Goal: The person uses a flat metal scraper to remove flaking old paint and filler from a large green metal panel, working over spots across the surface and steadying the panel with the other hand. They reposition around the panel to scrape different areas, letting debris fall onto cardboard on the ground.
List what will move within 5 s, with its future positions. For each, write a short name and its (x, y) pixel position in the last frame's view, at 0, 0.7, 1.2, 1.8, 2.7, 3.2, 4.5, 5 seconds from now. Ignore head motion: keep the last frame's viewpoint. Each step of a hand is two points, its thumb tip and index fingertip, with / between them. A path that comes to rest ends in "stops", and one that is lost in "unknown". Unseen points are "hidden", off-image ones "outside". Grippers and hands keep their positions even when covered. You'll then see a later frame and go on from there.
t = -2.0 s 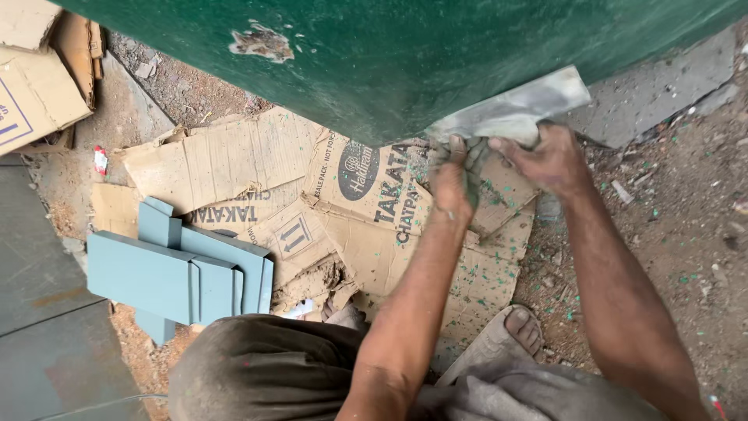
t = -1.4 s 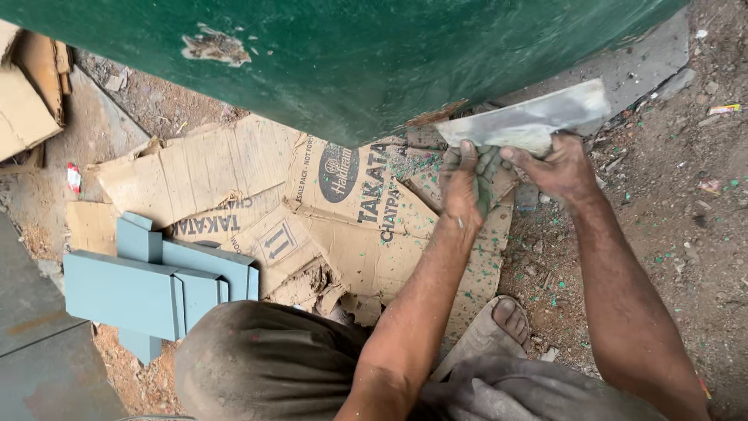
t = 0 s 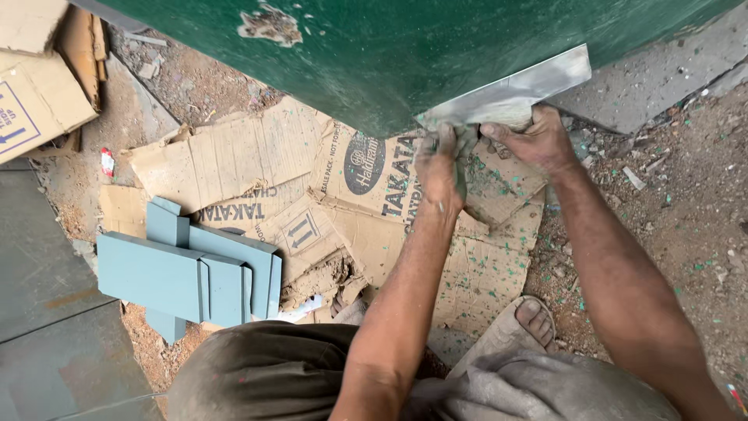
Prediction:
flat metal scraper: (505, 98) (540, 116) (504, 103) (559, 97) (509, 122) (541, 115) (529, 117) (473, 127)
left hand: (458, 130)/(463, 129) (466, 129)/(471, 125) (441, 127)/(443, 124) (535, 167)/(513, 141) (491, 145)/(497, 100) (506, 129)/(519, 94) (499, 141)/(521, 111) (456, 142)/(474, 109)
right hand: (501, 139)/(504, 125) (501, 134)/(504, 118) (473, 131)/(473, 118) (603, 108)/(604, 105) (535, 136)/(527, 128) (540, 132)/(533, 122) (531, 134)/(531, 126) (484, 129)/(489, 122)

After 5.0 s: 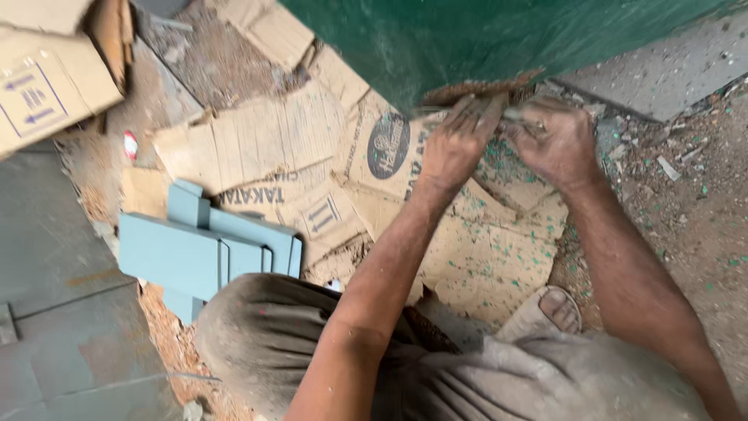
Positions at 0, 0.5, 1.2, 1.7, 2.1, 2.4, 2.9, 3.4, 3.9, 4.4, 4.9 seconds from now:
flat metal scraper: (505, 113) (495, 117) (489, 119) (536, 111) (540, 129) (495, 131) (426, 127) (453, 105) (439, 127) (442, 122) (457, 96)
left hand: (486, 129)/(507, 94) (472, 131)/(491, 100) (478, 142)/(490, 106) (507, 140)/(522, 108) (490, 173)/(467, 157) (484, 146)/(488, 159) (417, 137)/(428, 140) (444, 126)/(451, 128) (435, 133)/(436, 126) (440, 132)/(447, 138) (448, 124)/(444, 124)
right hand: (516, 116)/(521, 109) (501, 129)/(500, 117) (518, 134)/(505, 131) (555, 133)/(539, 125) (575, 150)/(579, 141) (497, 169)/(499, 163) (444, 134)/(447, 130) (465, 124)/(459, 126) (459, 125)/(462, 123) (461, 126)/(460, 124) (472, 119)/(461, 127)

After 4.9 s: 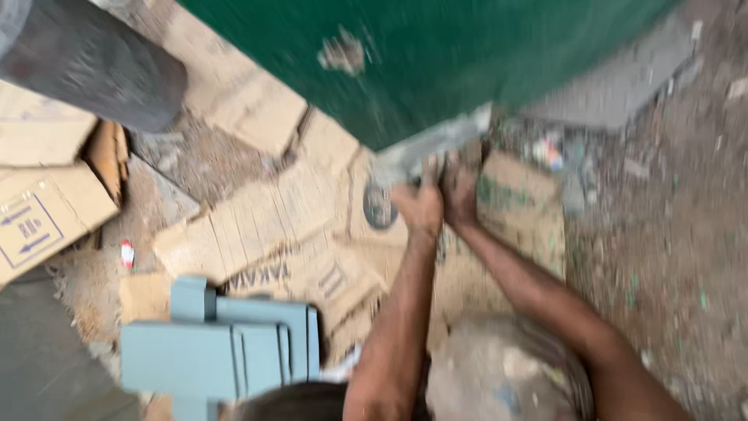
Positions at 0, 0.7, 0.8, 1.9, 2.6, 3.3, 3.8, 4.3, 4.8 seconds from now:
flat metal scraper: (432, 149) (432, 160) (434, 149) (520, 140) (539, 129) (470, 167) (466, 149) (468, 163) (472, 146)
left hand: (431, 173)/(427, 175) (438, 167)/(438, 169) (436, 164)/(434, 172) (526, 167)/(522, 171) (543, 166)/(532, 148) (446, 164)/(449, 175) (436, 157)/(437, 159) (450, 153)/(447, 155) (453, 154)/(456, 171)
right hand: (451, 165)/(442, 175) (453, 154)/(446, 163) (454, 153)/(445, 165) (521, 189)/(510, 179) (504, 185)/(536, 167) (458, 183)/(464, 183) (451, 170)/(456, 163) (461, 164)/(462, 161) (466, 156)/(465, 155)

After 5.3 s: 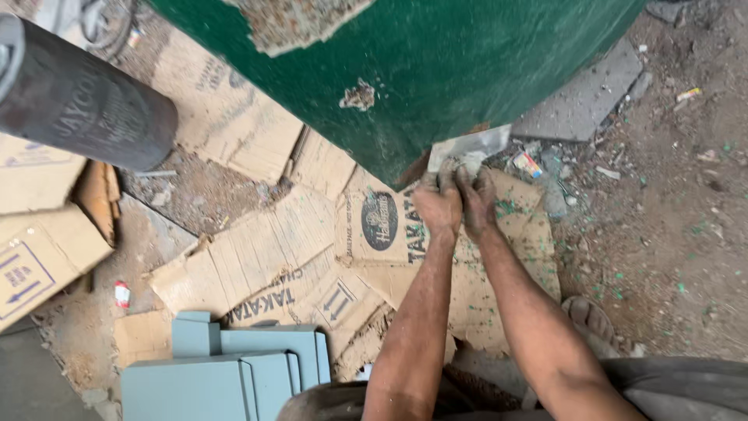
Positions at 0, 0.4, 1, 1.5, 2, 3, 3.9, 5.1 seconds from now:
flat metal scraper: (470, 152) (471, 168) (479, 166) (527, 85) (469, 154) (484, 166) (439, 153) (419, 177)
left hand: (447, 167)/(442, 170) (455, 171)/(449, 175) (469, 161)/(459, 162) (509, 115)/(503, 118) (436, 167)/(445, 163) (473, 165)/(474, 174) (449, 166)/(434, 182) (421, 207)/(409, 211)
right hand: (458, 168)/(452, 168) (468, 165)/(460, 166) (478, 159)/(463, 163) (502, 112)/(480, 112) (458, 163)/(473, 156) (480, 183)/(461, 184) (437, 178)/(426, 164) (444, 185)/(450, 169)

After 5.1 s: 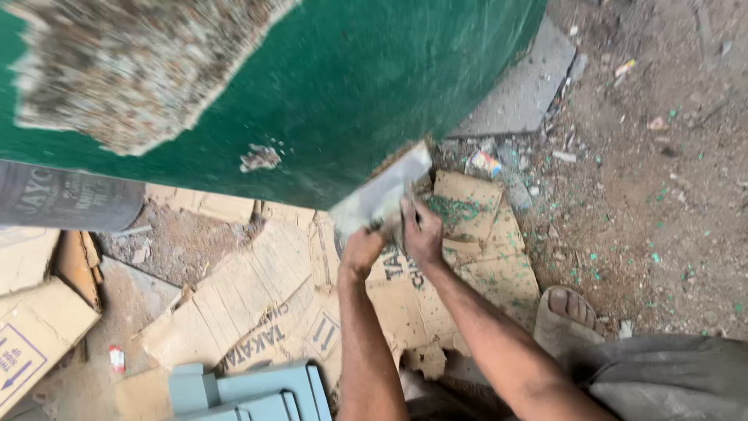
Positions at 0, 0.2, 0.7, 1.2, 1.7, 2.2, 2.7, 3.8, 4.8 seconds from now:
flat metal scraper: (385, 193) (389, 185) (385, 185) (431, 127) (400, 163) (427, 174) (558, 187) (474, 167) (381, 200)
left hand: (392, 221)/(383, 226) (394, 217)/(386, 216) (390, 223)/(381, 200) (405, 203)/(406, 202) (394, 218)/(393, 197) (411, 195)/(409, 192) (420, 161)/(417, 147) (412, 176)/(411, 154) (370, 211)/(385, 226)
right hand: (408, 199)/(412, 181) (407, 199)/(408, 194) (406, 190)/(403, 188) (435, 150)/(428, 140) (417, 174)/(400, 177) (434, 201)/(457, 193) (498, 196)/(500, 185) (453, 182)/(449, 176) (412, 205)/(411, 197)

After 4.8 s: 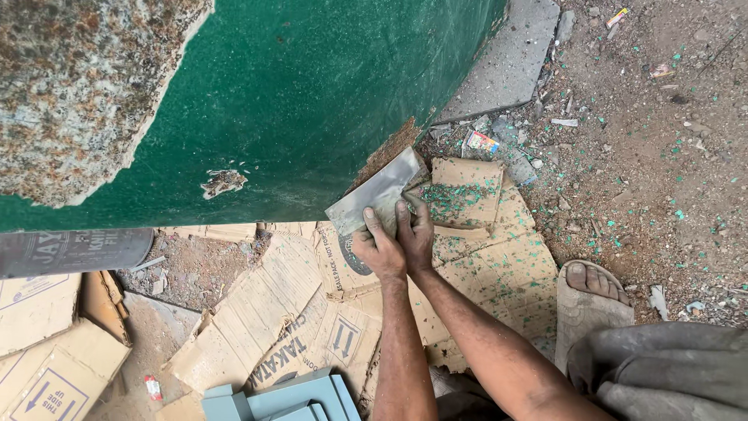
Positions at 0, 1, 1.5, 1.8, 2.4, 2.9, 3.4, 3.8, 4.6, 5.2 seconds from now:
flat metal scraper: (380, 198) (390, 162) (388, 189) (402, 167) (408, 157) (410, 152) (410, 172) (436, 144) (396, 157) (396, 174)
left hand: (370, 211)/(388, 223) (384, 186)/(398, 204) (388, 187)/(375, 201) (411, 167)/(394, 187) (356, 160)/(352, 147) (373, 152)/(376, 133) (364, 142)/(371, 126) (435, 176)/(418, 169) (389, 183)/(396, 180) (396, 184)/(395, 178)
right hand: (411, 198)/(410, 190) (413, 182)/(401, 188) (359, 250)/(395, 213) (391, 224)/(400, 197) (413, 193)/(410, 163) (416, 167)/(413, 151) (421, 173)/(414, 155) (432, 197)/(447, 169) (416, 166)/(417, 168) (417, 156)/(409, 161)

